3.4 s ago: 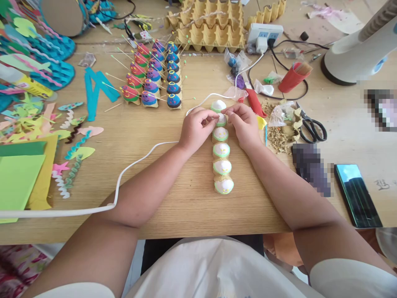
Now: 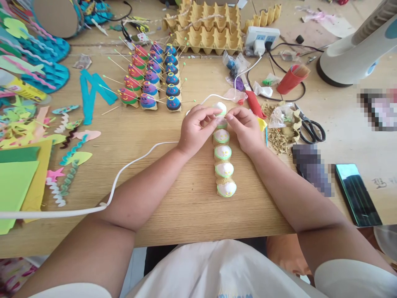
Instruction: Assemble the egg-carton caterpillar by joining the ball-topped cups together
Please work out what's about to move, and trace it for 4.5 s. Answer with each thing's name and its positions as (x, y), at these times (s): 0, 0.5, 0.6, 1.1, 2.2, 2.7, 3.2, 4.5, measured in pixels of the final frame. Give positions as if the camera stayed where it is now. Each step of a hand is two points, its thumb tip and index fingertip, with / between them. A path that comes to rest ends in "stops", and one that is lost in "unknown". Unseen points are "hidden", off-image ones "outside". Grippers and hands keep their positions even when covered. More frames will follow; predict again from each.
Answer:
left hand: (221, 116)/(221, 114) (219, 115)/(219, 114) (219, 115)/(220, 115) (218, 114)/(219, 114) (221, 115)/(222, 116) (222, 116)/(223, 117) stops
right hand: (227, 113)/(226, 119) (226, 113)/(226, 119) (227, 113)/(227, 121) (227, 112)/(227, 119) (233, 108)/(226, 124) (230, 111)/(224, 125) (230, 113)/(225, 129) (227, 115)/(229, 121)

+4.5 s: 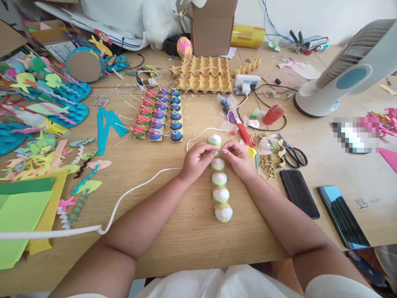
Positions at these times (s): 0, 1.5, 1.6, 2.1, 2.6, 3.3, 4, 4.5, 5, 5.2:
right hand: (221, 149)/(223, 151) (220, 151)/(221, 156) (220, 151)/(221, 156) (219, 150)/(221, 156) (219, 151)/(221, 156) (218, 151)/(220, 156) (219, 152)/(219, 156) (217, 153)/(218, 154) (215, 155)/(218, 154) (214, 156)/(218, 154)

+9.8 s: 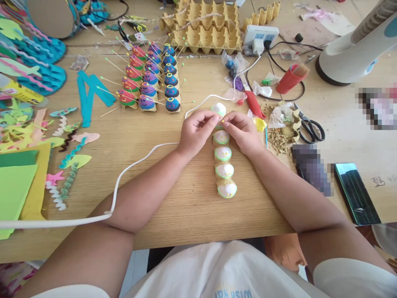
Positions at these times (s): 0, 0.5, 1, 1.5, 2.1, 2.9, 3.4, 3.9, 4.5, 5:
left hand: (221, 115)/(220, 120) (220, 115)/(220, 119) (223, 120)/(222, 120) (223, 122)/(221, 122) (220, 119)/(219, 121) (217, 123)/(218, 116) (219, 122)/(217, 115) (220, 121)/(217, 115) (215, 114)/(215, 113) (215, 118)/(216, 116)
right hand: (221, 122)/(223, 125) (224, 118)/(228, 123) (220, 120)/(225, 122) (218, 121)/(225, 123) (222, 121)/(224, 122) (226, 116)/(223, 115) (223, 118)/(219, 116) (220, 117)/(217, 117) (225, 114)/(223, 113) (227, 116)/(225, 113)

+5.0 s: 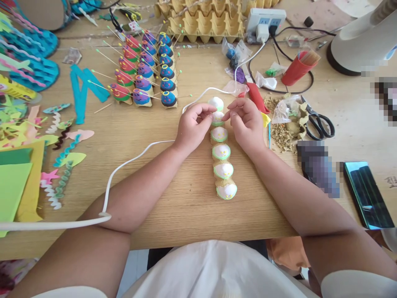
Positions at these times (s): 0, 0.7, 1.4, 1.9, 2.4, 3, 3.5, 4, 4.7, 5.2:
wooden toothpick: (227, 113) (225, 113) (225, 113) (230, 112) (237, 101) (225, 111) (235, 104) (244, 94) (299, 56) (258, 124)
right hand: (226, 110)/(224, 107) (227, 110)/(225, 109) (226, 108)/(227, 110) (230, 102)/(226, 108) (234, 100)/(235, 113) (222, 106)/(230, 112) (230, 103)/(230, 110) (244, 95)/(239, 114) (284, 60)/(281, 75) (251, 123)/(248, 125)

